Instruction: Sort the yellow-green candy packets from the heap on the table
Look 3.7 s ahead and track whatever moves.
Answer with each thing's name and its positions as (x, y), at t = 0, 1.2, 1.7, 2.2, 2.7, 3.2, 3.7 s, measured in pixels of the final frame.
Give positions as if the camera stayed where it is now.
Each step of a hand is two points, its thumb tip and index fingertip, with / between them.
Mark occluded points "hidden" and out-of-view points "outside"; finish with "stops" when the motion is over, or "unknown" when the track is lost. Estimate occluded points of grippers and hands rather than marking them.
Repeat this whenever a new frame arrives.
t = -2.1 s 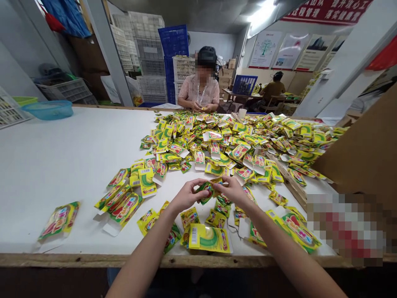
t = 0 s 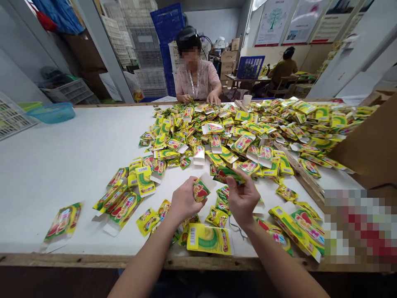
yellow-green watermelon candy box: (201, 189) (203, 189) (201, 186) (274, 136) hidden hidden hidden
small yellow candy packet: (189, 218) (189, 218) (189, 218) (189, 218) (189, 216) (193, 192) (215, 189)
small green candy packet: hidden (214, 170) (214, 170) (214, 170) (214, 170) (225, 179) (224, 178)
left hand: (206, 199)/(198, 183) (200, 199)/(200, 184) (204, 184)/(197, 181) (196, 182)/(190, 172) (191, 220)/(190, 205) (193, 190)/(192, 187) (199, 173)/(202, 168)
right hand: (229, 177)/(231, 170) (197, 198)/(198, 197) (207, 185)/(208, 181) (280, 138)/(288, 134) (221, 182)/(215, 181) (220, 185)/(218, 182) (217, 182)/(217, 181)

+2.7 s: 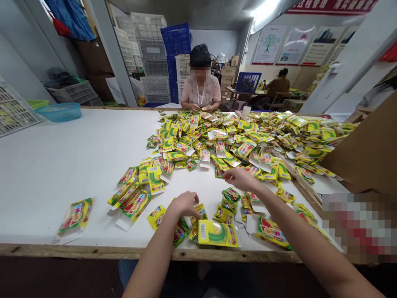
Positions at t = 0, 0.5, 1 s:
small yellow candy packet: (198, 213) (203, 189) (224, 187)
small green candy packet: (220, 172) (230, 180) (231, 178)
left hand: (199, 217)/(198, 203) (202, 188)/(201, 186) (207, 173)/(209, 169)

